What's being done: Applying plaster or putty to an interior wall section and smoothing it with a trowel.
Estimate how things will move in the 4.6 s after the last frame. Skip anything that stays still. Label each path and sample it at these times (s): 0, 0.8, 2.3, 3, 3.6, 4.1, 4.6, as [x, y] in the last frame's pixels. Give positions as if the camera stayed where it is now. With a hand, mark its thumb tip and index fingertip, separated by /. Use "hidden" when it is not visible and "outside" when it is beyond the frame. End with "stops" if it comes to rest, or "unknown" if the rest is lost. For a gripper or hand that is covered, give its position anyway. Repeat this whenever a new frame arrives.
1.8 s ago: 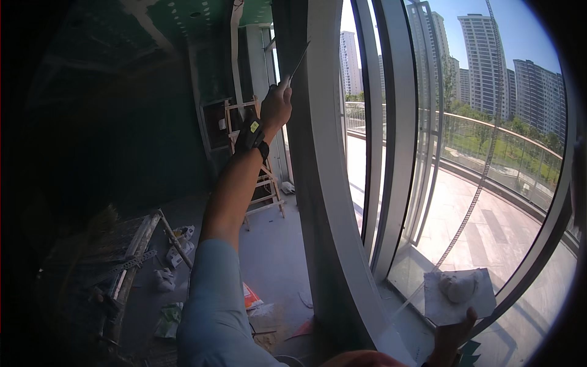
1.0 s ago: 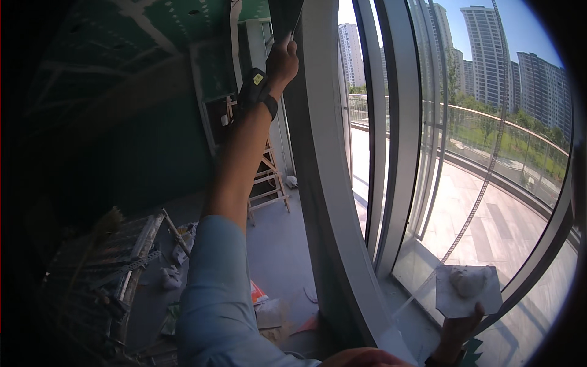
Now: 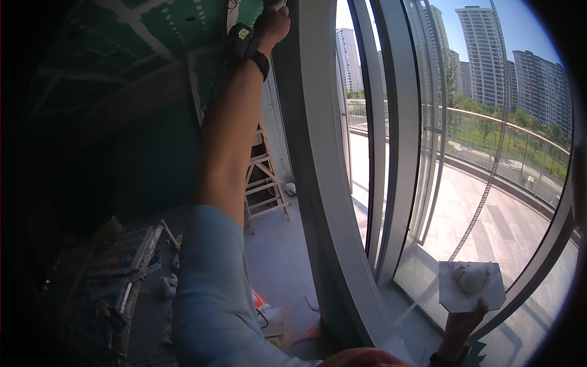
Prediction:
putty knife: [282, 4] [282, 82] outside [358, 147] [249, 270] [233, 340] [223, 345]
plaster hawk with clipped corners: [471, 285] [477, 286] [488, 306] [502, 308] [454, 292] [300, 321] [358, 344]
left hand: [285, 7]/[283, 3] [274, 96]/[275, 85] outside/[346, 9] [340, 160]/[337, 149] [245, 284]/[243, 282] [225, 349]/[230, 355] [216, 356]/[225, 365]
right hand: [479, 299]/[481, 283] [482, 300]/[488, 280] [494, 320]/[496, 305] [510, 325]/[511, 307] [442, 311]/[474, 305] [323, 336]/[325, 305] outside/[396, 338]

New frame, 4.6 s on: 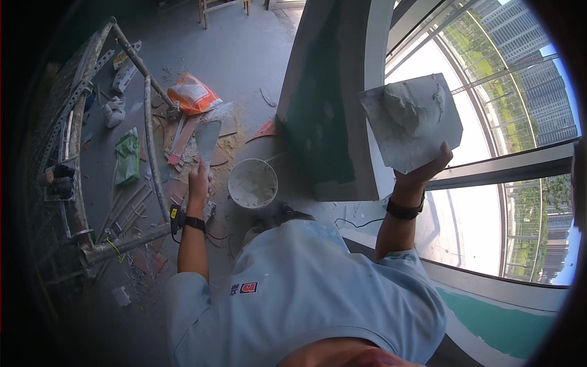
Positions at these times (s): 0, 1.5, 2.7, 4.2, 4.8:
putty knife: [206, 144] [230, 221] [214, 216] [239, 252] [233, 255]
plaster hawk with clipped corners: [411, 122] outside [372, 125] [362, 75] [372, 184]
left hand: [201, 162]/[211, 172] [229, 232]/[237, 235] [212, 230]/[221, 234] [241, 265]/[249, 265] [236, 270]/[243, 270]
right hand: [435, 151]/[434, 129] outside [369, 137]/[367, 121] [356, 95]/[353, 78] [372, 195]/[370, 187]

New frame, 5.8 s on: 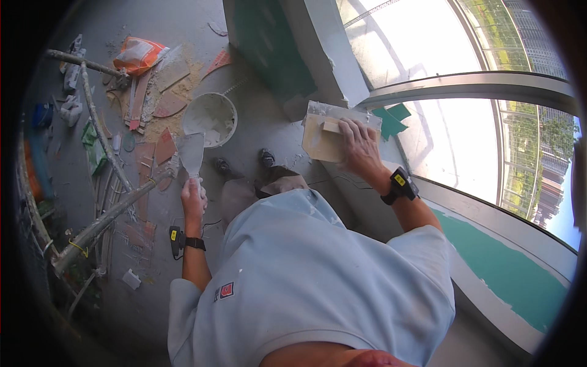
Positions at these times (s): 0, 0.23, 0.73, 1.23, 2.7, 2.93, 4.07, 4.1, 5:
putty knife: [192, 158] [198, 114] [241, 89] [121, 165] [87, 248] [142, 180] [192, 132] [196, 131] [211, 139]
plaster hawk with clipped corners: [339, 133] [378, 109] [384, 21] [154, 61] [42, 271] stops
rectangular steel trowel: hidden hidden hidden hidden hidden [104, 56] [302, 200] stops
left hand: [191, 177]/[202, 181] [195, 144]/[208, 148] [220, 133]/[229, 142] [126, 203]/[144, 193] [100, 280]/[107, 262] [134, 217]/[148, 214] [187, 138]/[179, 139] [190, 138]/[183, 138] [203, 131]/[201, 127]
right hand: [343, 158]/[343, 120] [359, 154]/[373, 108] [388, 76]/[394, 39] [196, 171]/[152, 80] unknown

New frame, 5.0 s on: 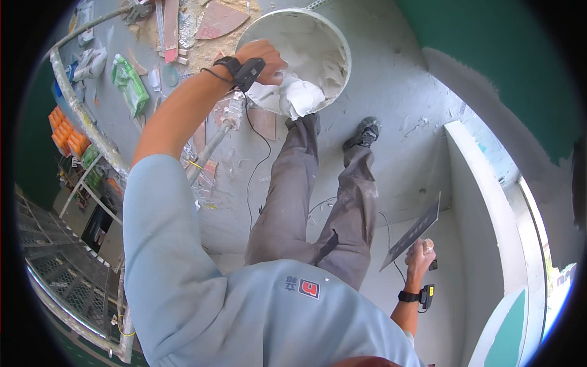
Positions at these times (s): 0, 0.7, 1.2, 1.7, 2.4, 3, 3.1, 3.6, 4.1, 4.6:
putty knife: [293, 90] outside hidden hidden [158, 298] [57, 311] hidden hidden hidden hidden
rectangular steel trowel: [412, 233] [394, 321] outside hidden hidden hidden hidden hidden hidden hidden
left hand: [277, 76]/[273, 67] [197, 362]/[182, 332] unknown
right hand: [418, 239]/[417, 247] [443, 343]/[383, 353] unknown

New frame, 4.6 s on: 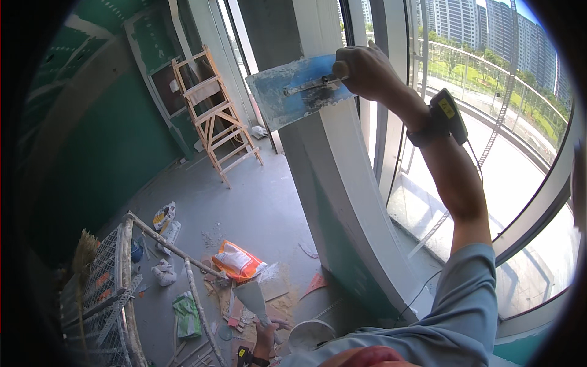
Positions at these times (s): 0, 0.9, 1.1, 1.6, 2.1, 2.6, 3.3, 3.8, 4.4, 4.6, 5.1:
putty knife: [253, 302] [264, 321] [268, 323] [278, 334] [324, 327] [331, 337] [306, 359] outside [363, 342] [391, 346] [351, 323]
rectangular steel trowel: [307, 87] [355, 219] [362, 232] [383, 279] [445, 260] [438, 267] [403, 273] [430, 325] [481, 301] [483, 301] [401, 328]
left hand: [275, 325]/[282, 323] [284, 346]/[290, 344] [287, 348]/[293, 347] [296, 358]/[301, 355] [313, 349]/[314, 351] [320, 353]/[323, 357] outside outside [346, 357]/[349, 360] [370, 355]/[367, 361] [337, 340]/[340, 344]
right hand: [342, 67]/[346, 69] [374, 210]/[375, 208] [377, 228]/[378, 226] [398, 270]/[398, 269] [450, 267]/[445, 263] [450, 273]/[446, 272] [388, 287]/[388, 282] [417, 328]/[418, 328] [472, 312]/[470, 300] [486, 302]/[477, 291] [419, 334]/[411, 328]

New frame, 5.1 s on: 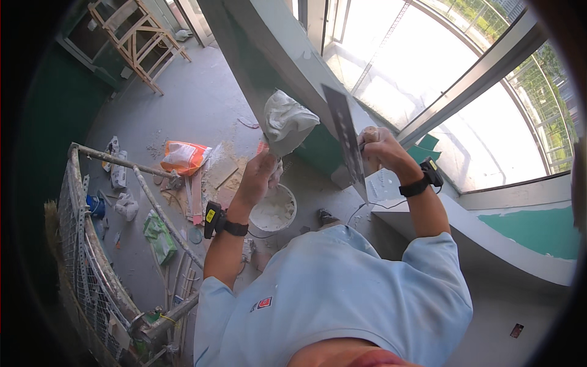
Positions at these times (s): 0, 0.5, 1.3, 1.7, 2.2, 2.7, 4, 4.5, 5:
putty knife: [284, 131] [296, 142] [247, 195] [248, 196] [246, 190] [235, 194] [227, 157] [225, 164] [208, 162]
rectangular steel trowel: [346, 142] [319, 163] [396, 178] [384, 163] [347, 130] [288, 71] [311, 160] [364, 59] hidden
left hand: [275, 154]/[282, 164] [281, 161]/[282, 141] [251, 209]/[247, 197] [247, 217]/[243, 207] [245, 210]/[239, 201] [236, 212]/[232, 206] [222, 182]/[237, 193] [222, 187]/[237, 197] [206, 183]/[222, 189]
right hand: [368, 148]/[357, 142] [329, 148]/[307, 142] [401, 179]/[393, 171] [391, 168]/[390, 169] [353, 129]/[352, 134] [292, 68]/[290, 72] [332, 164]/[334, 164] [373, 79]/[368, 70] unknown

